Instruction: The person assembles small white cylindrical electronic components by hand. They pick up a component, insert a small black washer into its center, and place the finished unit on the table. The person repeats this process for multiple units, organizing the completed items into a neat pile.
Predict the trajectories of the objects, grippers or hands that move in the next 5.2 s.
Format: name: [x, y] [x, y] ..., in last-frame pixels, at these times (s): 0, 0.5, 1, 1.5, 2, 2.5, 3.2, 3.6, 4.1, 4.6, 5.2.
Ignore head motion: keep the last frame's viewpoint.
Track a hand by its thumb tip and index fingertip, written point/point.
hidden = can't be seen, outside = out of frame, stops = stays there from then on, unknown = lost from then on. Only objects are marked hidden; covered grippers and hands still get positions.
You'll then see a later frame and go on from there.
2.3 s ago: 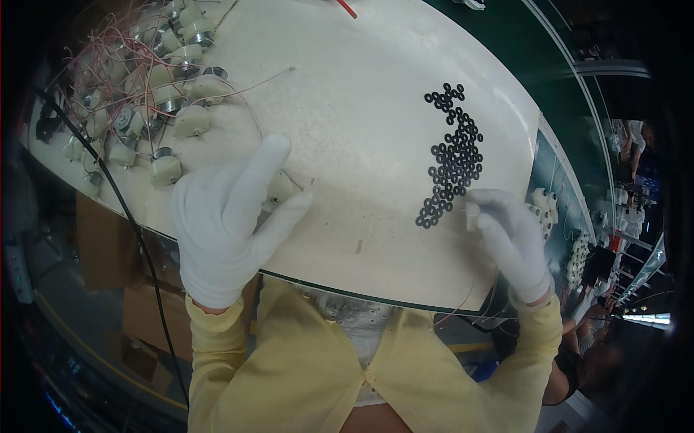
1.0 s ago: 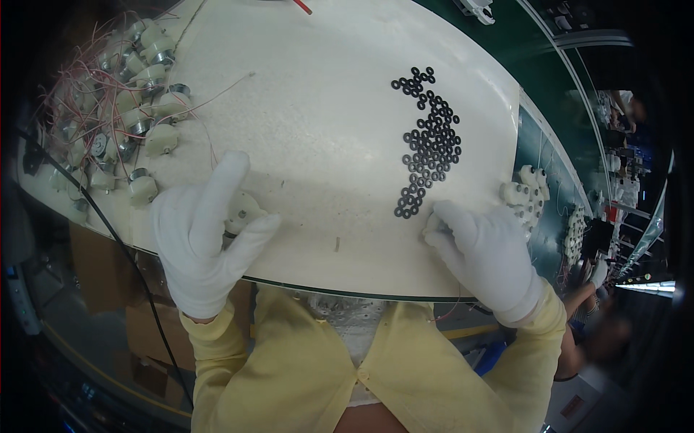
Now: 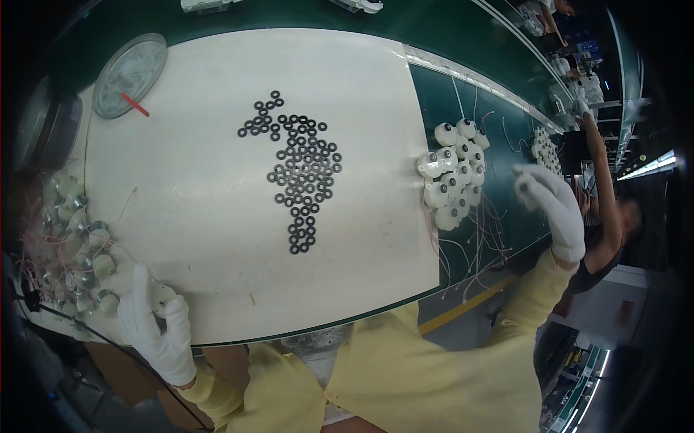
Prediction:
white cylindrical component with wires: [526, 193] [490, 165] [487, 163] stops
white cylindrical component with wires: [162, 299] [151, 295] [149, 294] [155, 292] [227, 321] [406, 366] [378, 219] [357, 239] [337, 226] [352, 246] [381, 218]
white cylindrical component with wires: [107, 303] [107, 303] [107, 303] [107, 303] [107, 303] hidden hidden [158, 296] [161, 290] [156, 292] [152, 291]
left hand: [175, 294]/[138, 263] [159, 291]/[129, 263] [155, 290]/[129, 263] [161, 289]/[133, 261] [256, 319]/[187, 265] [138, 310]/[100, 296] [140, 291]/[123, 267] [170, 276]/[137, 254] [169, 275]/[135, 250] [168, 271]/[131, 250] [161, 271]/[131, 251]
right hand: [524, 186]/[511, 171] [492, 160]/[484, 144] [489, 158]/[480, 142] [492, 162]/[489, 142] [448, 228]/[452, 162] [419, 387]/[308, 337] [381, 235]/[375, 197] [365, 243]/[345, 215] [356, 240]/[325, 226] [376, 246]/[338, 234] [402, 229]/[394, 194]

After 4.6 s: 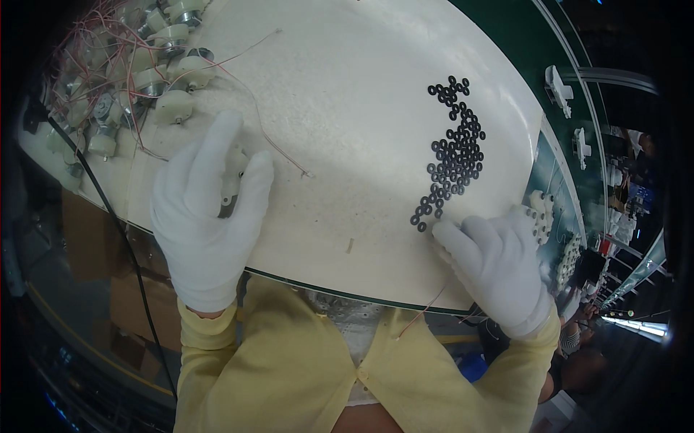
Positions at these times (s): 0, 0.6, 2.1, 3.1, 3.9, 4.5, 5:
white cylindrical component with wires: [445, 242] [470, 233] [530, 252] [530, 245] [527, 238] hidden hidden
white cylindrical component with wires: [232, 179] [225, 176] [185, 164] [176, 163] [182, 201] [361, 254] [507, 288]
left hand: [255, 163]/[239, 111] [244, 158]/[230, 112] [201, 141]/[185, 104] [191, 143]/[174, 108] [195, 169]/[191, 135] [424, 287]/[440, 182] [229, 159]/[219, 115]
right hand: [461, 253]/[443, 226] [479, 250]/[491, 221] [520, 251]/[537, 241] [524, 257]/[541, 243] [540, 240]/[541, 222] [419, 279]/[414, 307] [501, 302]/[503, 247]

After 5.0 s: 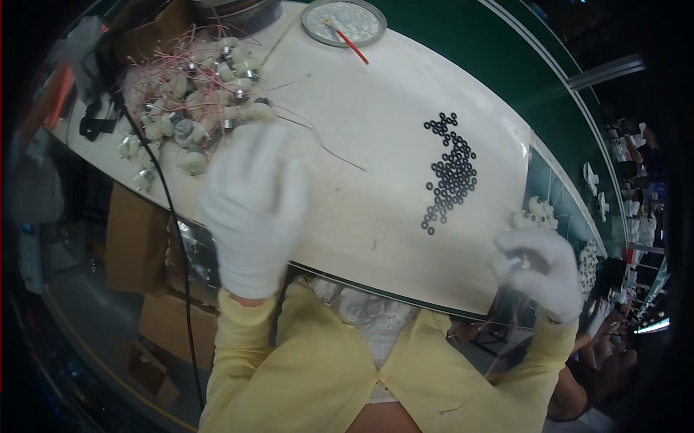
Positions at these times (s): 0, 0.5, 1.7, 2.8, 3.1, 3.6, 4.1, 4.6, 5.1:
white cylindrical component with wires: [507, 266] [467, 236] [458, 241] [490, 249] [463, 240] [463, 234] [464, 242] [460, 248] [465, 253]
left hand: [285, 172]/[283, 139] [292, 160]/[301, 128] [298, 170]/[284, 135] [296, 169]/[282, 135] [296, 171]/[282, 137] [293, 173]/[281, 136] stops
right hand: [505, 278]/[498, 235] [467, 241]/[464, 218] [461, 252]/[459, 233] [499, 230]/[477, 223] [469, 247]/[468, 224] [469, 244]/[464, 218] [458, 249]/[464, 228] [455, 258]/[459, 241] [462, 262]/[467, 241]

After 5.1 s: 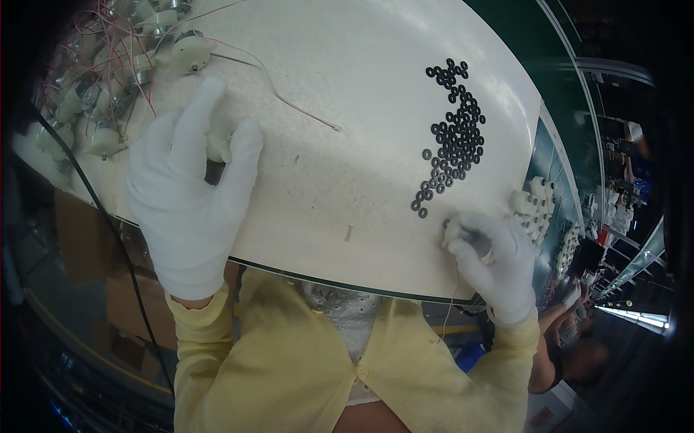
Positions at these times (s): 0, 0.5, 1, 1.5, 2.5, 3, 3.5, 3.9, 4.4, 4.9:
white cylindrical component with wires: [459, 236] [459, 238] [469, 220] [456, 245] [520, 250] hidden hidden hidden hidden hidden
white cylindrical component with wires: [218, 148] [218, 148] [215, 144] [208, 133] [182, 133] [220, 135] [245, 150] stops
left hand: [235, 134]/[218, 85] [242, 132]/[223, 82] [241, 128]/[218, 81] [230, 122]/[206, 77] [206, 119]/[186, 78] [232, 122]/[213, 78] [257, 132]/[232, 89] stops
right hand: [454, 245]/[464, 223] [461, 249]/[463, 233] [462, 250]/[456, 230] [435, 259]/[463, 218] [515, 264]/[524, 258] [557, 254]/[567, 229] outside outside unknown

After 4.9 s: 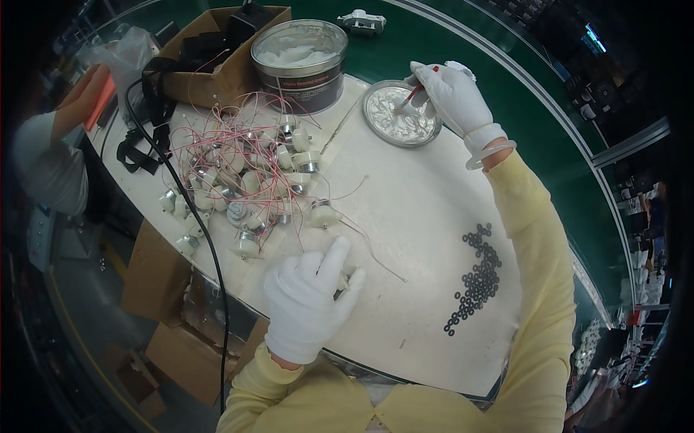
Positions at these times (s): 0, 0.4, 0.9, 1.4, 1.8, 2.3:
red-handled brush: [415, 91] [421, 101] [423, 101] [426, 99] [420, 103] [429, 107]
right hand: [410, 65]/[410, 90] [418, 70]/[419, 97] [422, 72]/[424, 96] [434, 89]/[423, 97] [426, 95]/[419, 102] [443, 96]/[431, 107]

